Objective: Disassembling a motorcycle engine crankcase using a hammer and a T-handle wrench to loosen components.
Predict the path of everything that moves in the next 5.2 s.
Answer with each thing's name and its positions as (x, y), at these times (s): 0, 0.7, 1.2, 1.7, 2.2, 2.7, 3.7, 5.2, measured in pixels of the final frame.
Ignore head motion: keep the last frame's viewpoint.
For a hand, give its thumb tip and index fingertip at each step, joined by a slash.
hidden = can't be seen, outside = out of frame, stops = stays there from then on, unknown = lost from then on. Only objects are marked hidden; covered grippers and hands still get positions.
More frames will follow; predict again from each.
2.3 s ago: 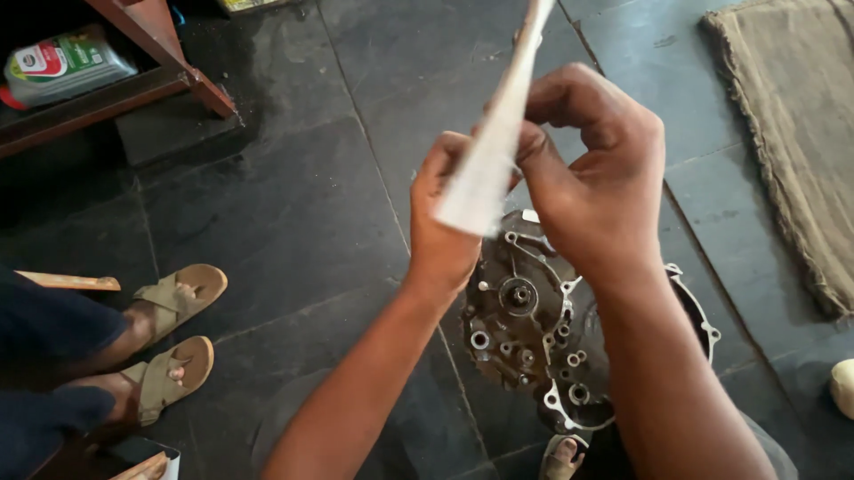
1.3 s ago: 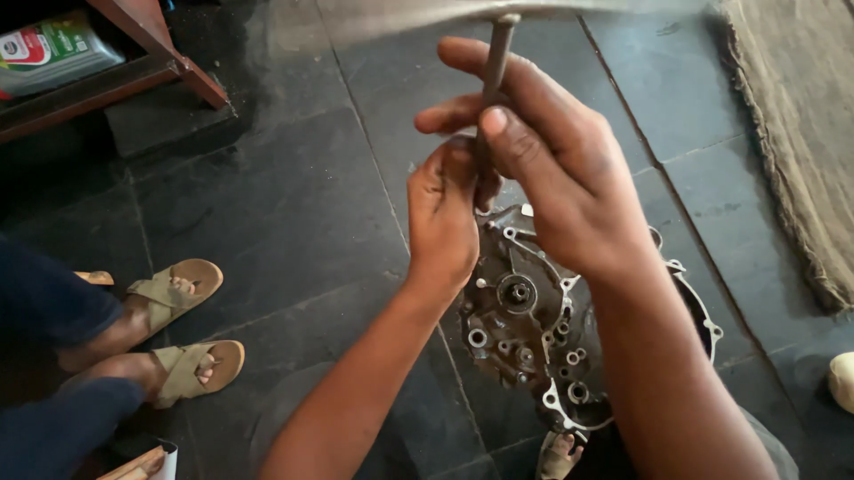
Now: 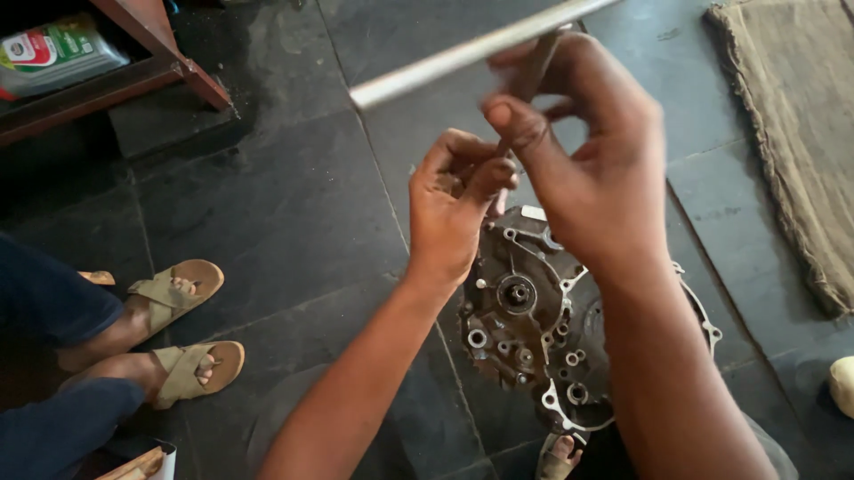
metal T-handle wrench: (534, 73) (548, 64) (550, 71) (536, 71) (535, 75) (536, 71) (503, 98) (508, 109)
left hand: (507, 164)/(496, 160) (501, 163)/(498, 154) (519, 170)/(512, 154) (506, 163)/(499, 151) (510, 167)/(497, 153) (481, 147)/(486, 112) (539, 70)/(543, 33) (665, 70)/(595, 103)
right hand: (490, 110)/(513, 78) (505, 102)/(482, 56) (497, 106)/(511, 86) (487, 115)/(520, 85) (494, 106)/(524, 105) (497, 102)/(496, 72) (502, 187)/(501, 159) (543, 144)/(530, 129)

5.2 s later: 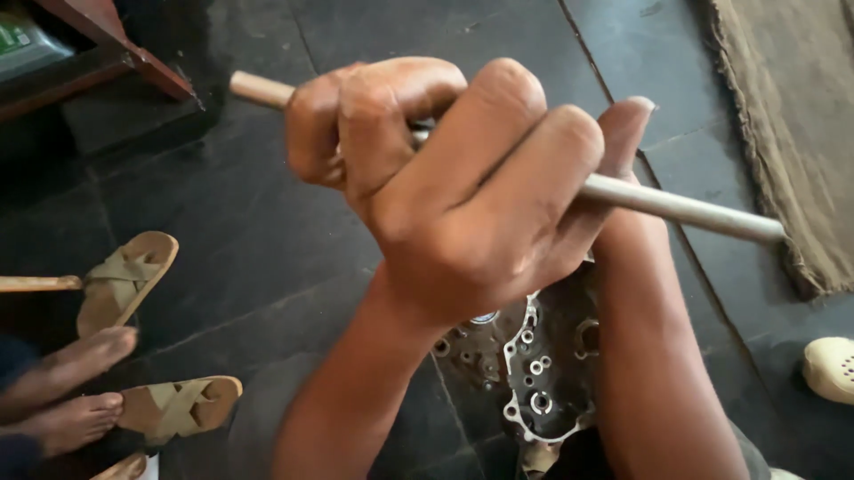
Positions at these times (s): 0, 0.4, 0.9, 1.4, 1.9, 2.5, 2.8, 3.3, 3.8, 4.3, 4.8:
metal T-handle wrench: (467, 157) (467, 191) (487, 160) (500, 130) (513, 141) (528, 211) (496, 258) (513, 238) (503, 261) (502, 239) (490, 241)
left hand: (642, 122)/(564, 153) (610, 164)/(572, 190) (535, 201)/(540, 206) (483, 206)/(501, 182) (478, 236)/(437, 192) (499, 284)/(475, 254) (480, 312)/(459, 288) (524, 318)/(497, 280) (497, 309)/(499, 287) (491, 296)/(504, 283) (496, 298)/(465, 278)
right hand: (526, 160)/(513, 142) (524, 143)/(523, 136) (497, 163)/(476, 168) (458, 265)/(440, 250) (491, 268)/(475, 252) (490, 294)/(476, 279) (490, 310)/(466, 288) (489, 302)/(483, 253) (495, 305)/(483, 294) (486, 309)/(474, 284) (467, 308)/(466, 273)

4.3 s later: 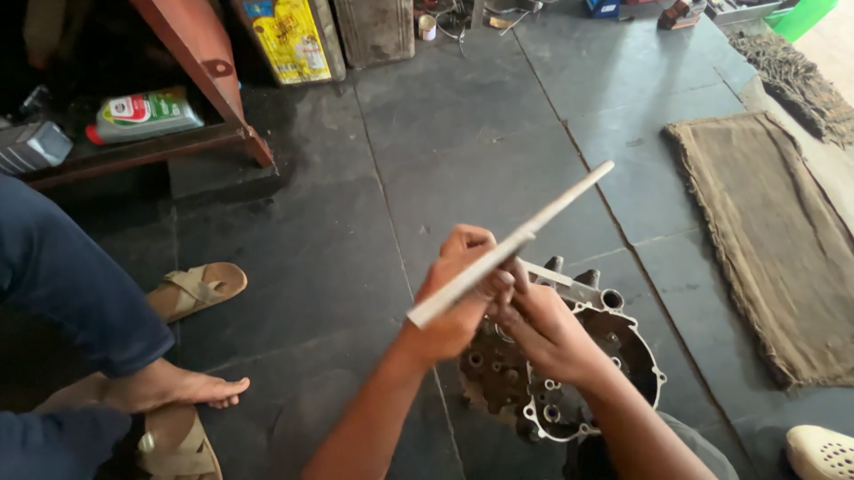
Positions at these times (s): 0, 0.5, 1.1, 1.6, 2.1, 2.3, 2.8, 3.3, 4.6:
metal T-handle wrench: (515, 253) (508, 251) (494, 235) (481, 251) (530, 268) (495, 282) (495, 274) (495, 241) (475, 276)
left hand: (508, 286)/(517, 279) (514, 276)/(493, 266) (500, 229)/(534, 216) (504, 276)/(518, 257) (561, 257)/(571, 248) (540, 276)/(555, 266) (561, 271)/(571, 249) (556, 248)/(573, 232) (514, 292)/(537, 276)
right hand: (500, 311)/(493, 291) (487, 310)/(488, 281) (482, 331)/(479, 318) (471, 334)/(465, 309) (483, 333)/(477, 287) (494, 337)/(487, 297) (490, 318)/(489, 293) (500, 296)/(495, 288) (484, 303)/(495, 287)

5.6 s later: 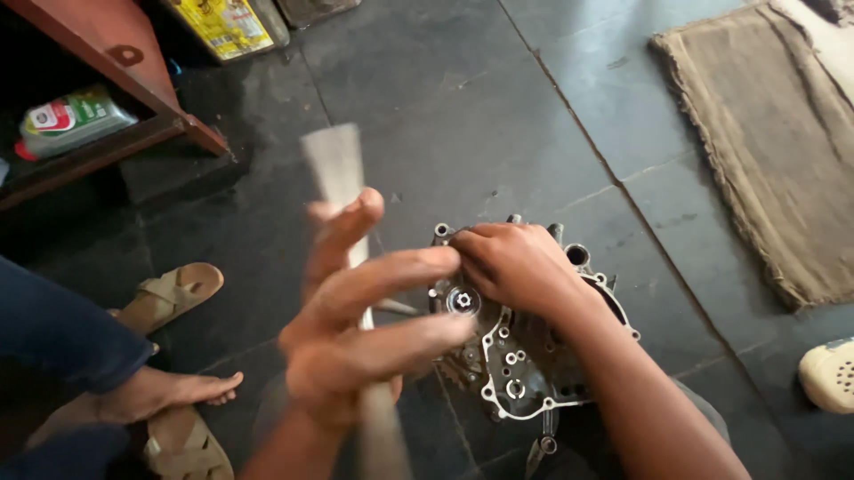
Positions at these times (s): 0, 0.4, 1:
metal T-handle wrench: (364, 300) (352, 314) (412, 304)
left hand: (461, 360)/(477, 334) (379, 348)/(428, 314) (432, 321)/(451, 268)

